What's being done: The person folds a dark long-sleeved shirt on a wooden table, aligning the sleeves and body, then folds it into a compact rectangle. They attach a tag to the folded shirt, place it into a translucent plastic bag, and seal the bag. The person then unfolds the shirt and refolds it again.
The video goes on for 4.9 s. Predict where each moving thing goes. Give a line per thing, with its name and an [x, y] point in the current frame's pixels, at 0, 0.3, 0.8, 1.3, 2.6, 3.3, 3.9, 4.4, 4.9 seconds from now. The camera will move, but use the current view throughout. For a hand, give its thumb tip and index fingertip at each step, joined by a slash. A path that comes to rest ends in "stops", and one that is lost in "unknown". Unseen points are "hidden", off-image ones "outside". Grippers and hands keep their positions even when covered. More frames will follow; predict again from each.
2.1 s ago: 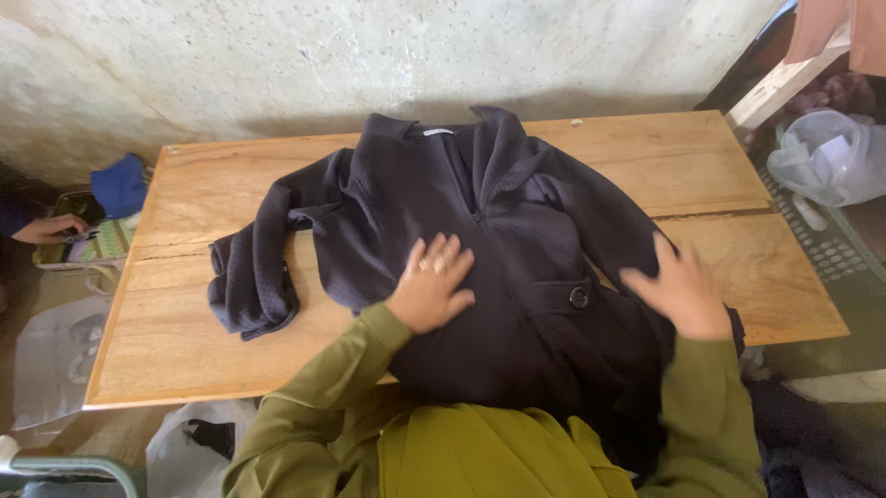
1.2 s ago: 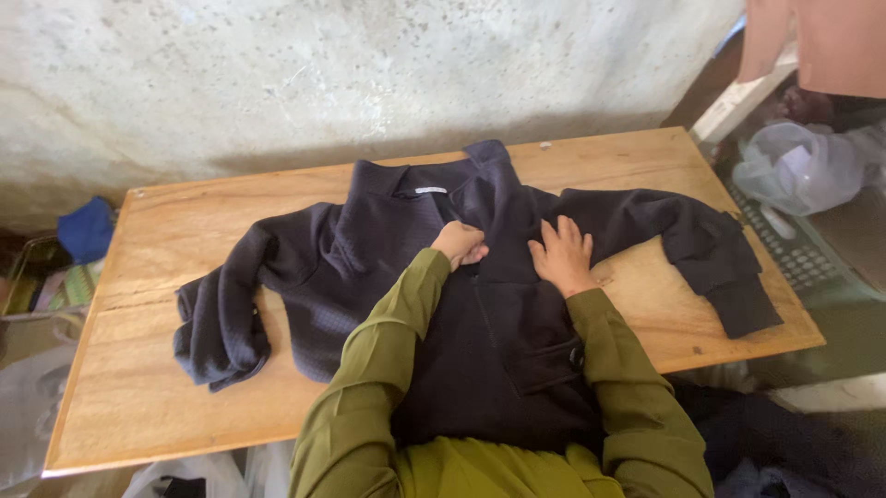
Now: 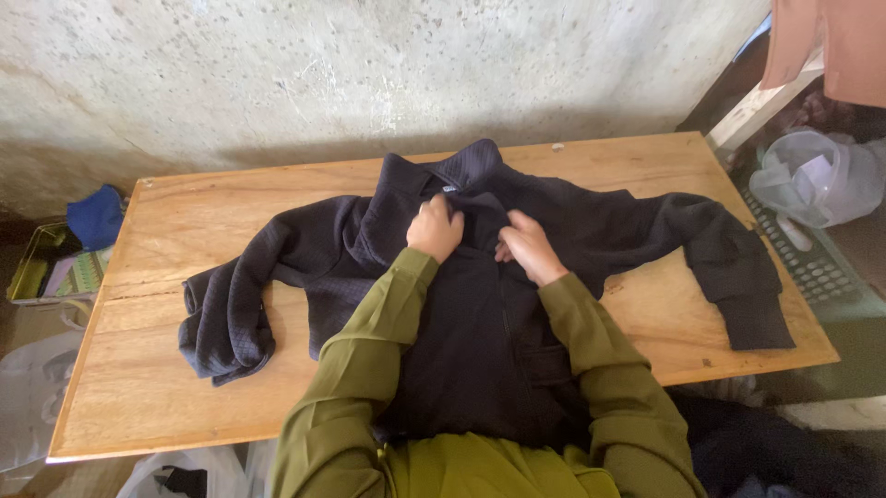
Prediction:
dark quilted long-sleeved shirt: [471, 290] [472, 290] [458, 300] [455, 306] [325, 222] [255, 262] [453, 179] [659, 175] [517, 291]
left hand: [463, 212]/[447, 207] [454, 220]/[439, 215] [431, 250]/[421, 238] [320, 303]/[325, 300] [139, 90]/[142, 46] [185, 99]/[186, 64] [182, 47]/[176, 19] [319, 86]/[317, 71] [362, 157]/[354, 144]
right hand: [498, 230]/[495, 231] [495, 233]/[493, 238] [491, 265]/[482, 261] [564, 256]/[576, 269] unknown

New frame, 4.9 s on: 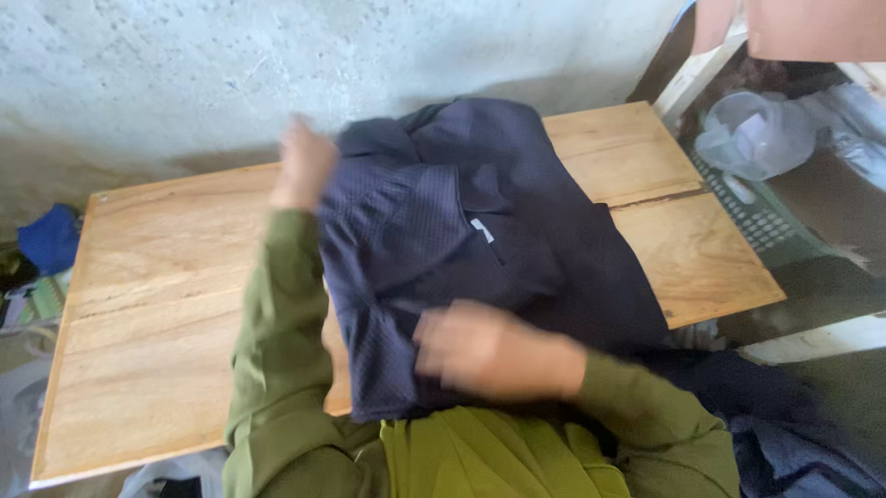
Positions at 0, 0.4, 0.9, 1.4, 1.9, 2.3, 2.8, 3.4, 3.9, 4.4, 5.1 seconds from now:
dark quilted long-sleeved shirt: [485, 263] [491, 263] [492, 270] [505, 262] [503, 265] [500, 254] [412, 251] [403, 277] [409, 270] [398, 270] [402, 273]
left hand: [320, 144]/[311, 131] [462, 263]/[435, 224] [488, 225]/[486, 218] [505, 255]/[489, 243] [524, 232]/[522, 223] [556, 292]/[557, 250] [66, 296]/[38, 282] [201, 459]/[213, 445] [110, 313]/[101, 317] [243, 298]/[210, 273] [248, 297]/[212, 274]
right hand: [461, 363]/[444, 349] [564, 238]/[574, 209] [497, 237]/[500, 233] [582, 218]/[591, 194] [585, 220]/[595, 196] [589, 216]/[602, 193] [607, 210]/[616, 189] [601, 210]/[608, 189] [599, 208]/[608, 186] [580, 208]/[580, 207] [630, 216]/[627, 208]

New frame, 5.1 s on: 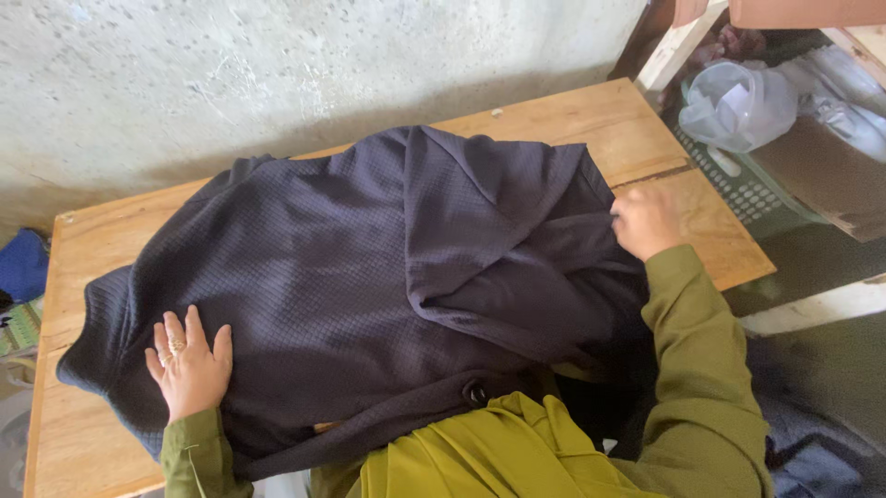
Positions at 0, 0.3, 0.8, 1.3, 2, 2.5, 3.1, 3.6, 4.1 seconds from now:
dark quilted long-sleeved shirt: [388, 290] [384, 290] [393, 289] [384, 280] [388, 270] [422, 273] [423, 279] [433, 279] [434, 275]
left hand: [227, 330]/[187, 308] [229, 334]/[188, 314] [259, 314]/[237, 296] [469, 217]/[455, 195] [486, 212]/[468, 186] [387, 286]/[372, 249] [144, 313]/[90, 322] [211, 285]/[197, 278] [253, 286]/[235, 275]
right hand: [619, 211]/[615, 203] [597, 144]/[599, 139] [585, 200]/[602, 187] [522, 212]/[529, 208] [495, 205]/[496, 202] [577, 211]/[583, 207] [587, 208]/[608, 178] [582, 206]/[605, 175] [580, 205]/[601, 176]

